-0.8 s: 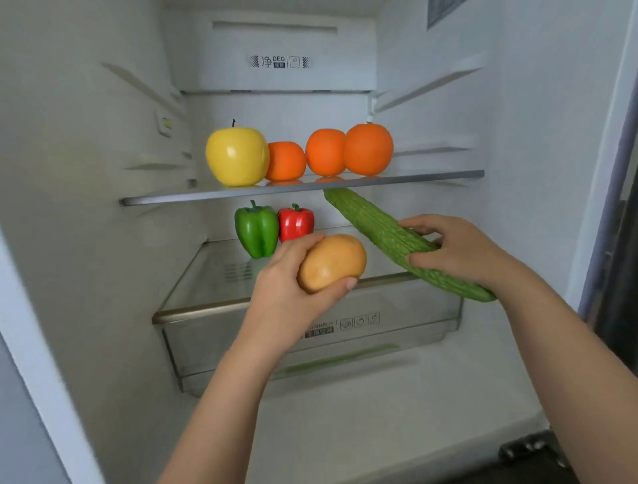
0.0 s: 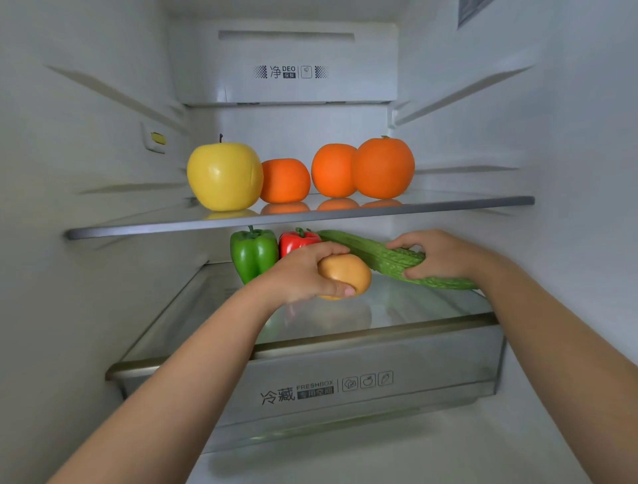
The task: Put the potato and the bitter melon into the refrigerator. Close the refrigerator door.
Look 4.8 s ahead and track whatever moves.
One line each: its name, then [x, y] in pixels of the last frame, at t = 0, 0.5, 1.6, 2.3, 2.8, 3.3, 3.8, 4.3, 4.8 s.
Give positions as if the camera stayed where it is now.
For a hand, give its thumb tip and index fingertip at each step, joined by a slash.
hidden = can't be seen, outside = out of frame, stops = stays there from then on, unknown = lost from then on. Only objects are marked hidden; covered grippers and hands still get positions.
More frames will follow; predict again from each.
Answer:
green bitter melon: [393, 260] [389, 262] [387, 258] [403, 269] stops
left hand: [354, 291]/[352, 247] [360, 289]/[354, 245] [351, 284]/[329, 239] [247, 378]/[243, 343] outside unknown
right hand: [403, 275]/[384, 243] [390, 263]/[377, 235] [369, 266]/[362, 238] [308, 369]/[309, 327] outside unknown

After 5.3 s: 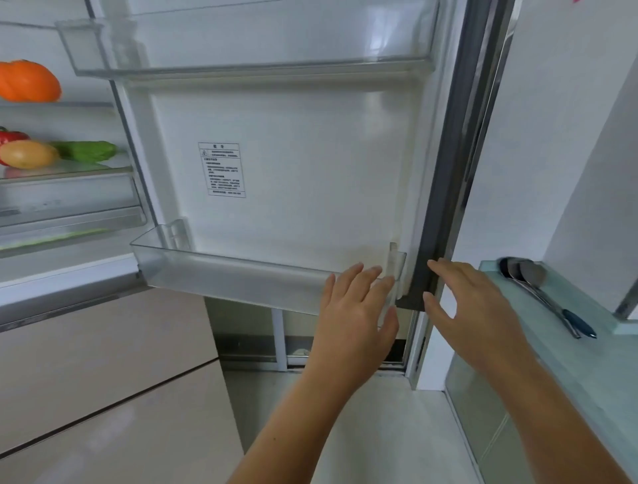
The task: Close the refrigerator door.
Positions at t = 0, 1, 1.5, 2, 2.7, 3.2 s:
upper refrigerator door: [294, 140] [274, 172] [202, 194] [72, 221] outside outside
left hand: [392, 305]/[388, 281] [296, 425]/[295, 366] outside/[35, 474] unknown
right hand: [423, 295]/[430, 261] [316, 469]/[332, 388] outside unknown

